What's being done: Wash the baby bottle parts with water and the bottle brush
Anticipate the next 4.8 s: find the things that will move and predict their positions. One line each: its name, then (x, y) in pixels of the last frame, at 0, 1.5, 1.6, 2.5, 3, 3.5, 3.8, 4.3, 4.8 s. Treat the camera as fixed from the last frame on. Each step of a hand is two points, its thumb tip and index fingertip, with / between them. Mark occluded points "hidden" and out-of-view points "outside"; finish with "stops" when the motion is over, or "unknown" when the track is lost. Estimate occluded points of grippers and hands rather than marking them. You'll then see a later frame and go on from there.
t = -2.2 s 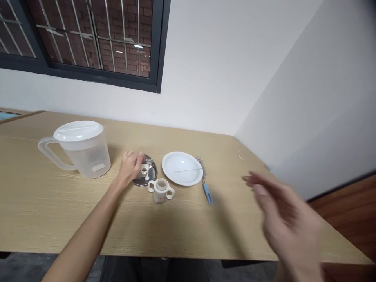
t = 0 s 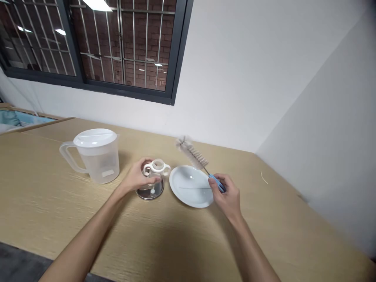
bottle brush with blue handle: (203, 166) (189, 185) (189, 185) (185, 180) (185, 182) (184, 180) (183, 177) (182, 180) (180, 178)
baby bottle with white handles: (155, 172) (154, 171) (154, 171) (152, 171) (152, 172) (151, 171) (150, 170) stops
left hand: (159, 179)/(155, 163) (155, 171)/(159, 164) (155, 172)/(160, 164) (152, 174)/(158, 165) (151, 174)/(157, 164) (149, 173)/(156, 164) (148, 174)/(155, 163) stops
right hand: (210, 179)/(213, 179) (201, 191)/(204, 198) (201, 192)/(204, 200) (200, 192)/(202, 185) (201, 188)/(204, 185) (204, 187)/(203, 191) (202, 189)/(203, 179) (203, 189)/(200, 191) (204, 191)/(201, 185)

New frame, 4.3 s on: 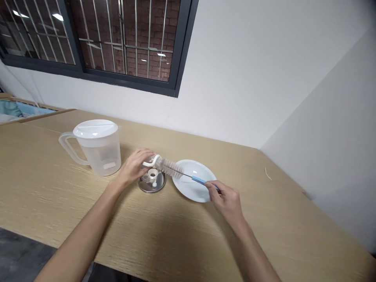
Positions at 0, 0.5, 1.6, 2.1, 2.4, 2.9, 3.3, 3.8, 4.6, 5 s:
right hand: (207, 184)/(203, 186) (208, 186)/(205, 180) (208, 184)/(205, 185) (208, 186)/(207, 179) (208, 186)/(208, 180) (205, 184)/(208, 178) (209, 184)/(206, 180) (205, 187)/(201, 182) (203, 188)/(205, 189) (203, 187)/(207, 177)

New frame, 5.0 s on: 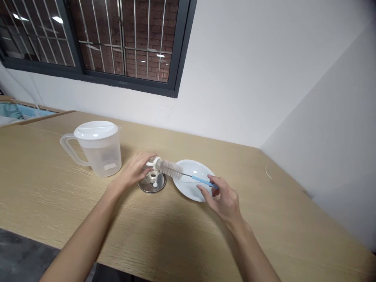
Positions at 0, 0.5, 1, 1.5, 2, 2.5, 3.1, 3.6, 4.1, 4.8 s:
bottle brush with blue handle: (184, 174) (184, 177) (184, 178) (183, 177) (184, 177) (192, 187) (191, 179) (191, 176) (187, 172) (184, 173)
baby bottle with white handles: (152, 163) (151, 166) (151, 166) (151, 163) (151, 163) (156, 170) (157, 167) (155, 166) (152, 162) (150, 162)
left hand: (151, 167)/(157, 155) (152, 171)/(158, 157) (150, 170)/(157, 157) (148, 167)/(156, 154) (149, 168)/(156, 153) (156, 177)/(163, 159) (155, 171)/(162, 159) (155, 170)/(160, 156) (150, 166)/(157, 155) (150, 166)/(155, 154)
right hand: (203, 186)/(207, 177) (206, 189)/(208, 184) (204, 191)/(209, 187) (241, 184)/(217, 185) (225, 187)/(219, 174) (225, 204)/(222, 199) (221, 183)/(220, 196) (222, 185)/(220, 189) (215, 179)/(219, 195) (208, 184)/(211, 182)

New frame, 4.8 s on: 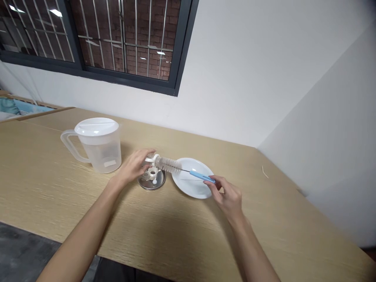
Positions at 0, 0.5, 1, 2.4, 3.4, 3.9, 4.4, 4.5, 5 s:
right hand: (207, 181)/(210, 180) (206, 182)/(208, 175) (209, 182)/(209, 183) (207, 183)/(207, 178) (204, 183)/(204, 178) (205, 181)/(208, 175) (208, 181)/(207, 183) (210, 180)/(209, 187) (201, 186)/(204, 178)

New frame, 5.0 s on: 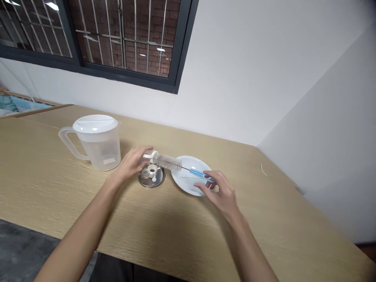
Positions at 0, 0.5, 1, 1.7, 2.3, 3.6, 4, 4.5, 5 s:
bottle brush with blue handle: (183, 168) (186, 171) (195, 169) (230, 164) (210, 168) (212, 175) stops
baby bottle with white handles: (148, 157) (149, 157) (148, 157) (160, 163) (178, 197) (179, 202) stops
left hand: (148, 161)/(154, 149) (149, 161)/(154, 150) (149, 160)/(153, 148) (161, 165)/(158, 147) (173, 214)/(182, 177) (145, 146)/(145, 159) (163, 159)/(158, 154) (164, 159)/(157, 160) (164, 160)/(157, 155)
right hand: (200, 184)/(203, 175) (208, 179)/(205, 182) (219, 171)/(215, 181) (252, 170)/(243, 181) (220, 176)/(221, 180) (231, 172)/(227, 183) (238, 171)/(231, 179) (239, 171)/(231, 178) (240, 170)/(233, 176)

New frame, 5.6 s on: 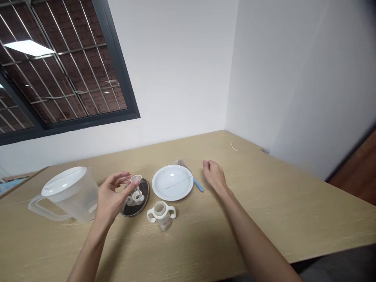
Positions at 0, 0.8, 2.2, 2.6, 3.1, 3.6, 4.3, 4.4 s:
clear bottle nipple: (136, 181) (154, 190) (160, 208) (159, 208) (148, 209) (150, 209) (147, 205) (147, 205)
left hand: (137, 181)/(129, 174) (155, 194)/(148, 185) (161, 212)/(162, 202) (160, 213)/(162, 202) (149, 213)/(153, 203) (148, 213)/(154, 201) (128, 201)/(134, 196) (123, 191)/(128, 198)
right hand: (205, 161)/(204, 168) (206, 161)/(204, 168) (204, 161)/(204, 167) (211, 159)/(208, 161) stops

